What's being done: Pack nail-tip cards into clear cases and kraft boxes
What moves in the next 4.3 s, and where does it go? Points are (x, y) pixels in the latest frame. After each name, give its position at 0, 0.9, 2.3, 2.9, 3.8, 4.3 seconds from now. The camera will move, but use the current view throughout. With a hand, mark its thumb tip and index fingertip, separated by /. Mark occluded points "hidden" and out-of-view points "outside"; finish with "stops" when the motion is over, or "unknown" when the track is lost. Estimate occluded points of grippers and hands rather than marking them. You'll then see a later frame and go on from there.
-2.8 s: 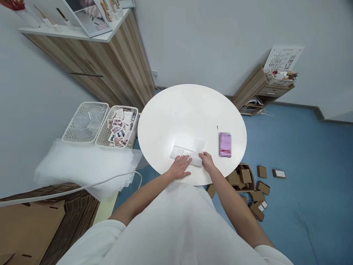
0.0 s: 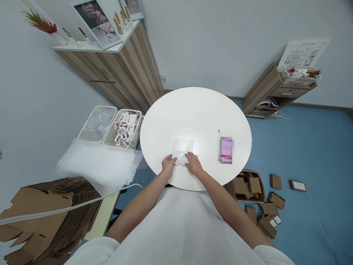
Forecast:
white foam wrap around a small case: (182, 152) (183, 153) (179, 155) (179, 167) (180, 161) (181, 160)
left hand: (176, 158)/(172, 156) (182, 171)/(184, 162) (173, 174)/(178, 160) (171, 182)/(178, 173) (175, 163)/(176, 162) (177, 160)/(174, 161)
right hand: (187, 165)/(185, 155) (183, 166)/(182, 157) (183, 171)/(177, 162) (183, 184)/(177, 173) (183, 165)/(184, 162) (185, 167)/(184, 163)

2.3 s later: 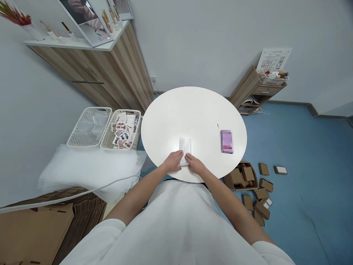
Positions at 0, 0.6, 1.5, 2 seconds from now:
white foam wrap around a small case: (185, 151) (186, 162) (186, 156) (187, 155)
left hand: (180, 169)/(184, 155) (181, 177)/(186, 167) (182, 158)/(182, 158) (183, 156)/(180, 157)
right hand: (190, 165)/(183, 158) (192, 177)/(185, 168) (190, 159)/(190, 157) (191, 161)/(190, 158)

